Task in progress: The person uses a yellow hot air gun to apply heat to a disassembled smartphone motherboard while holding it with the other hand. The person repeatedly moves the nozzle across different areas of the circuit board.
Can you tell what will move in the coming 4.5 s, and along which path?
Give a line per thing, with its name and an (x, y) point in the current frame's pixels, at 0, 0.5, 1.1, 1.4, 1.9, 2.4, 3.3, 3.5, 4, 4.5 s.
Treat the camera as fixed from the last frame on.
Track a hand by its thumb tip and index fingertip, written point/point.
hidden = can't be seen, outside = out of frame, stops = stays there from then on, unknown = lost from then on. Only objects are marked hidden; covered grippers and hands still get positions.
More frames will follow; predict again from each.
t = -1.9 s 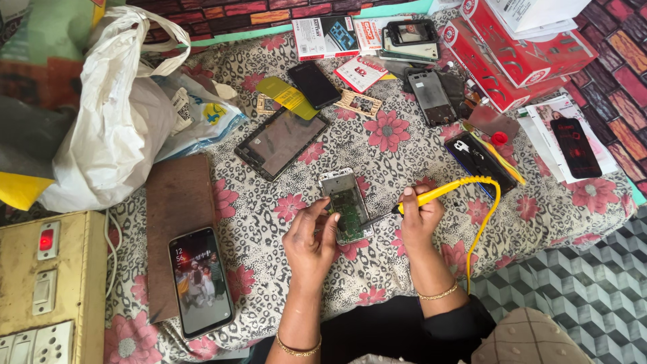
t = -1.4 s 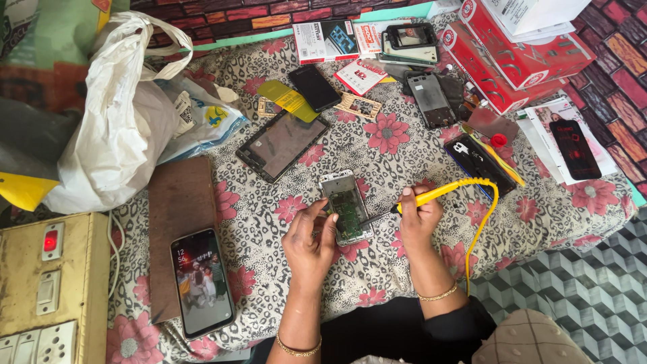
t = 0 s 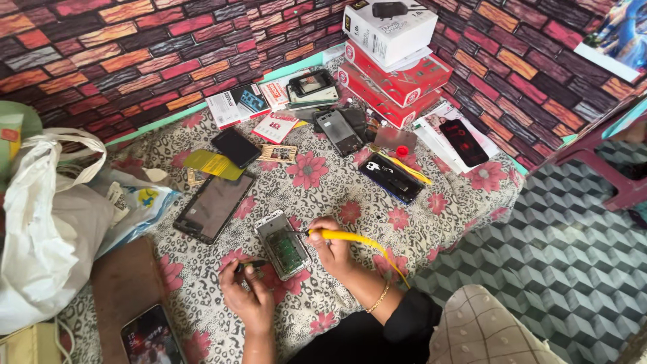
yellow soldering iron: (336, 235) (322, 259) (338, 256) (340, 254) (377, 222) (378, 224) (370, 231) (367, 232) (339, 275) (336, 251)
black and green precision screwdriver: (253, 265) (261, 261) (263, 259) (262, 255) (261, 264) stops
left hand: (248, 267)/(233, 263) (257, 261)/(236, 247) (256, 258)/(241, 245) (255, 257)/(243, 246) (252, 262)/(233, 257) (254, 258)/(239, 248) (253, 256)/(238, 246) (253, 256)/(239, 247) (254, 260)/(232, 244) (253, 261)/(244, 243)
right hand: (314, 234)/(314, 228) (308, 250)/(308, 242) (329, 251)/(333, 240) (321, 258)/(327, 246) (370, 224)/(368, 218) (374, 225)/(369, 217) (365, 235)/(363, 221) (358, 237)/(359, 224) (331, 274)/(322, 268) (327, 260)/(327, 243)

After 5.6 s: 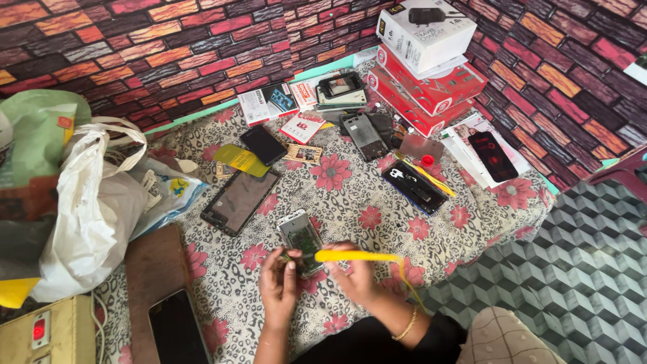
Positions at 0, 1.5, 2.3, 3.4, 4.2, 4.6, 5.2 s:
yellow soldering iron: (339, 256) (375, 219) (368, 221) (367, 222) stops
black and green precision screwdriver: (290, 260) (265, 214) hidden (296, 109) (305, 112) (313, 122) (339, 159)
gray opened phone with yellow-white battery: (365, 136) (365, 136) (366, 128) (345, 122) (351, 136) (352, 148) (366, 184)
left hand: (293, 265)/(283, 247) (267, 222)/(263, 201) (374, 152)/(373, 149) (312, 115)/(311, 110) (320, 122)/(320, 116) (324, 131)/(324, 127) (345, 167)/(343, 165)
right hand: (331, 261)/(333, 252) (379, 208)/(375, 211) (371, 213)/(366, 216) (366, 214)/(364, 216) (363, 215)/(362, 218) stops

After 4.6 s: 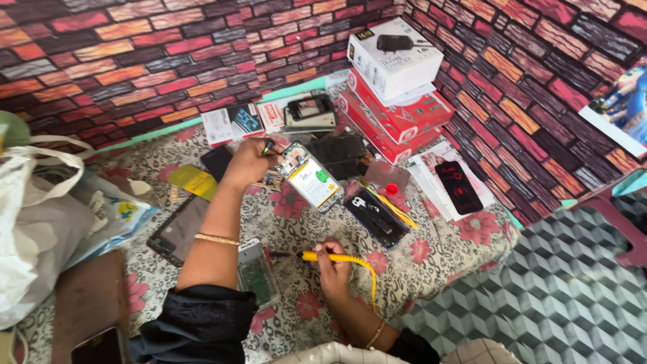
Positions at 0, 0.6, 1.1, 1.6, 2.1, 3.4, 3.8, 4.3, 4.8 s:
yellow soldering iron: (320, 257) (320, 259) (320, 261) (316, 261) (321, 266) (311, 260) (331, 251) (307, 263) (306, 264)
black and green precision screwdriver: (268, 150) (299, 186) (284, 186) (233, 253) (174, 332) (191, 317) (192, 327) (195, 327) (192, 342)
gray opened phone with yellow-white battery: (309, 177) (326, 212) stops
left hand: (279, 159)/(280, 155) (304, 194)/(303, 192) (293, 190)/(295, 182) (195, 285)/(191, 260) (161, 328)/(164, 316) (173, 320)/(158, 302) (174, 319)/(161, 306) (185, 317)/(169, 308) (175, 319)/(172, 308)
right hand: (319, 249)/(318, 251) (317, 251)/(317, 253) (318, 251)/(318, 254) (316, 252)/(316, 252) (325, 250)/(321, 259) (310, 265)/(309, 250) (337, 243)/(321, 248) (306, 258)/(301, 260) (304, 257)/(300, 260)

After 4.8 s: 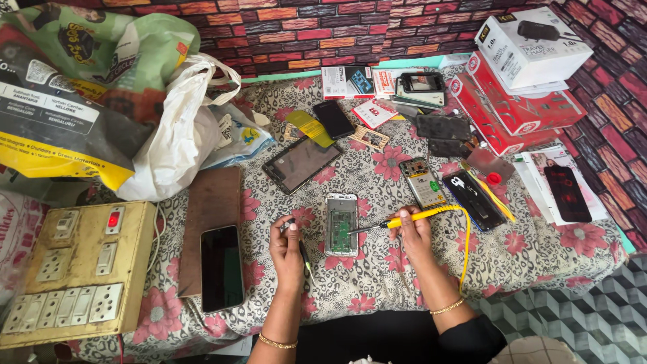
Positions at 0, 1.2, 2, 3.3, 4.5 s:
yellow soldering iron: (404, 219) (405, 218) (406, 212) (385, 198) (387, 201)
black and green precision screwdriver: (302, 250) (303, 250) (292, 237) (306, 245) (306, 249)
left hand: (294, 226)/(292, 218) (297, 225)/(298, 218) (278, 224)/(273, 215) (300, 225)/(297, 214) (303, 230)/(300, 219)
right hand: (404, 212)/(399, 215) (403, 212)/(398, 216) (395, 211)/(398, 205) (364, 206)/(368, 198) (366, 205)/(369, 200)

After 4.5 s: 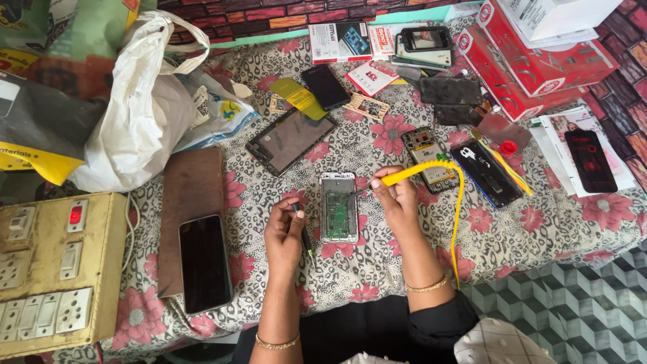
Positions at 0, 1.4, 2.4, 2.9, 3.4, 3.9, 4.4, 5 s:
yellow soldering iron: (397, 177) (393, 174) (391, 177) (392, 176) (387, 183) stops
black and green precision screwdriver: (305, 235) (312, 202) stops
left hand: (300, 213)/(296, 201) (329, 206)/(312, 196) stops
right hand: (373, 182)/(376, 176) (371, 182)/(373, 179) (370, 187)/(372, 182) (371, 187)/(373, 181) (368, 196)/(369, 190) (364, 196)/(366, 190) stops

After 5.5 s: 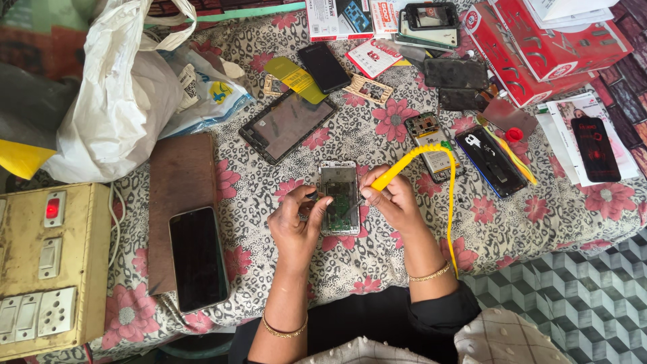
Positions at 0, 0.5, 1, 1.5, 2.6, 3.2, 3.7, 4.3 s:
yellow soldering iron: (387, 177) (387, 177) (389, 176) (390, 173) (399, 167) stops
right hand: (365, 193)/(368, 186) (365, 192)/(369, 186) (368, 188)/(370, 182) (368, 187)/(370, 181) (376, 175)/(379, 172) (379, 172)/(382, 170) stops

